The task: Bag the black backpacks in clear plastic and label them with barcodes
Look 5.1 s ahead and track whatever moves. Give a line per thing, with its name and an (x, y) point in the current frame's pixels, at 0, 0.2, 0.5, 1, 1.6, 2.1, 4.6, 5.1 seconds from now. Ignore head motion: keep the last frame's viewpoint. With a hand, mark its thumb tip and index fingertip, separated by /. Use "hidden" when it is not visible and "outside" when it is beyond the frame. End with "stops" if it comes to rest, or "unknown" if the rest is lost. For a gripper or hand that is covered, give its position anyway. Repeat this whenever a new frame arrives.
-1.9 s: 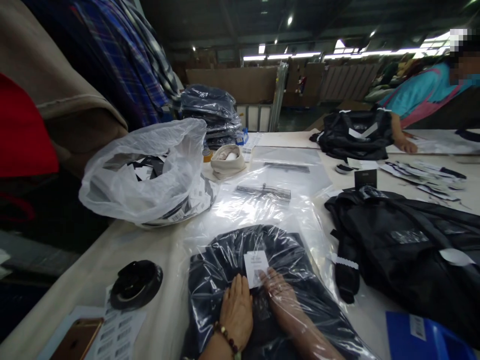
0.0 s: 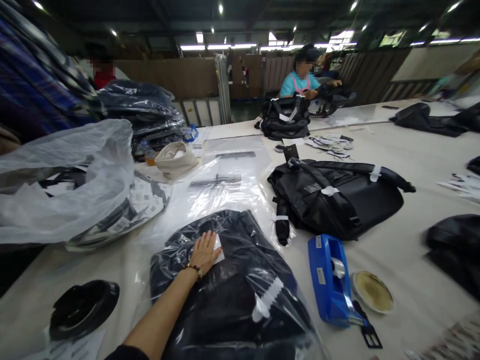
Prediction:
black backpack in clear plastic bag: (229, 290) (229, 293) (231, 304) (221, 313) (222, 300) (222, 298) (216, 290) (216, 289)
left hand: (219, 248)/(215, 234) (224, 255)/(222, 239) (227, 269)/(223, 248) (220, 309)/(217, 284) outside/(195, 323) (204, 349)/(200, 314) unknown

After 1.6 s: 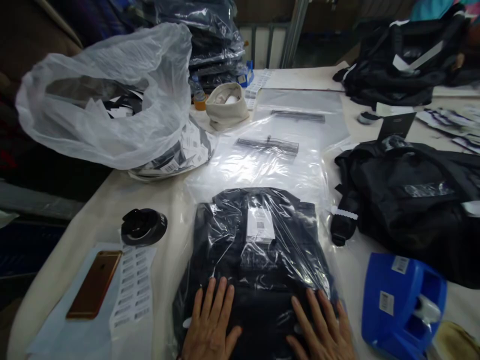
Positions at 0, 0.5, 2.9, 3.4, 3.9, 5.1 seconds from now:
black backpack in clear plastic bag: (259, 275) (256, 271) (249, 258) (249, 257) (249, 265) (260, 293)
left hand: (232, 321)/(233, 288) (233, 305)/(235, 278) unknown
right hand: (296, 328)/(292, 301) (289, 317)/(287, 293) (260, 218)/(274, 200) (263, 219)/(270, 204) (259, 237)/(255, 222) outside/(309, 345)

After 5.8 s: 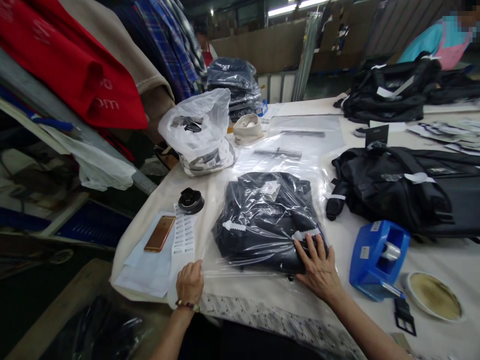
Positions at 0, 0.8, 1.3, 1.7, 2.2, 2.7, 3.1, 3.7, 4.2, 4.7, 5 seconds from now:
left hand: (199, 267)/(203, 262) (221, 263)/(219, 264) (221, 303)/(223, 305) (244, 263)/(255, 251) (231, 255)/(251, 252) (236, 257)/(252, 252) (235, 260)/(252, 254) (235, 271)/(237, 277) (234, 258)/(235, 264) (237, 254)/(245, 255) (242, 260)/(244, 264)
right hand: (292, 270)/(295, 242) (291, 267)/(294, 240) (289, 271)/(294, 239) (290, 273)/(292, 240) (316, 308)/(301, 287) (315, 299)/(301, 288) (306, 276)/(306, 282) (305, 271)/(307, 279) (305, 268)/(306, 277) stops

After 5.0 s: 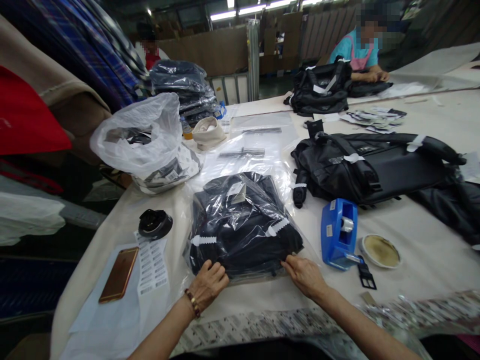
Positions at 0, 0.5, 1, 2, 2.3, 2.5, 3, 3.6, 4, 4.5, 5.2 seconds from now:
left hand: (223, 276)/(225, 279) (242, 267)/(230, 274) (252, 272)/(265, 263) (244, 268)/(265, 261) (244, 268)/(265, 261) (244, 268)/(265, 261) (246, 269)/(266, 261) (253, 271)/(267, 261) (254, 271)/(266, 261) (254, 272)/(266, 260) (192, 290)/(197, 296)
right hand: (284, 261)/(289, 270) (284, 262)/(289, 269) (286, 262)/(289, 268) (360, 249)/(355, 255) (350, 246)/(346, 250) (357, 256)/(354, 261) (351, 280)/(353, 285) (278, 258)/(276, 263) (276, 253)/(276, 253) (276, 268)/(275, 273) (273, 269)/(273, 271)

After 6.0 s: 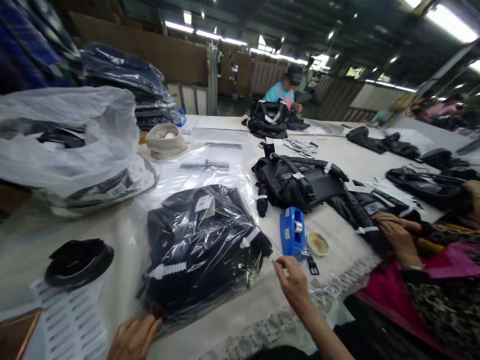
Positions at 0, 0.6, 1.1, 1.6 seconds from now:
black backpack in clear plastic bag: (204, 252) (207, 248) (210, 244) (210, 244)
right hand: (277, 263)/(276, 264) (308, 249)/(307, 252) (304, 264)/(305, 267) (218, 323)/(220, 332)

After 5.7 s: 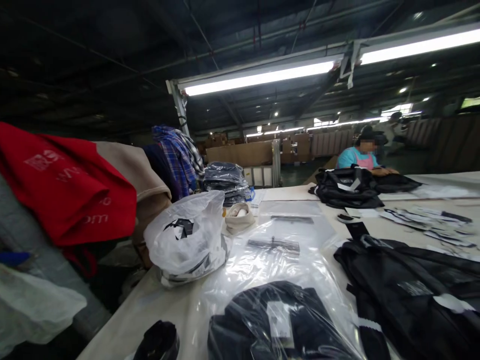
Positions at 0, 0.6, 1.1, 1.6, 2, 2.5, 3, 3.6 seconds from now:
black backpack in clear plastic bag: hidden (305, 334) outside outside outside outside outside outside

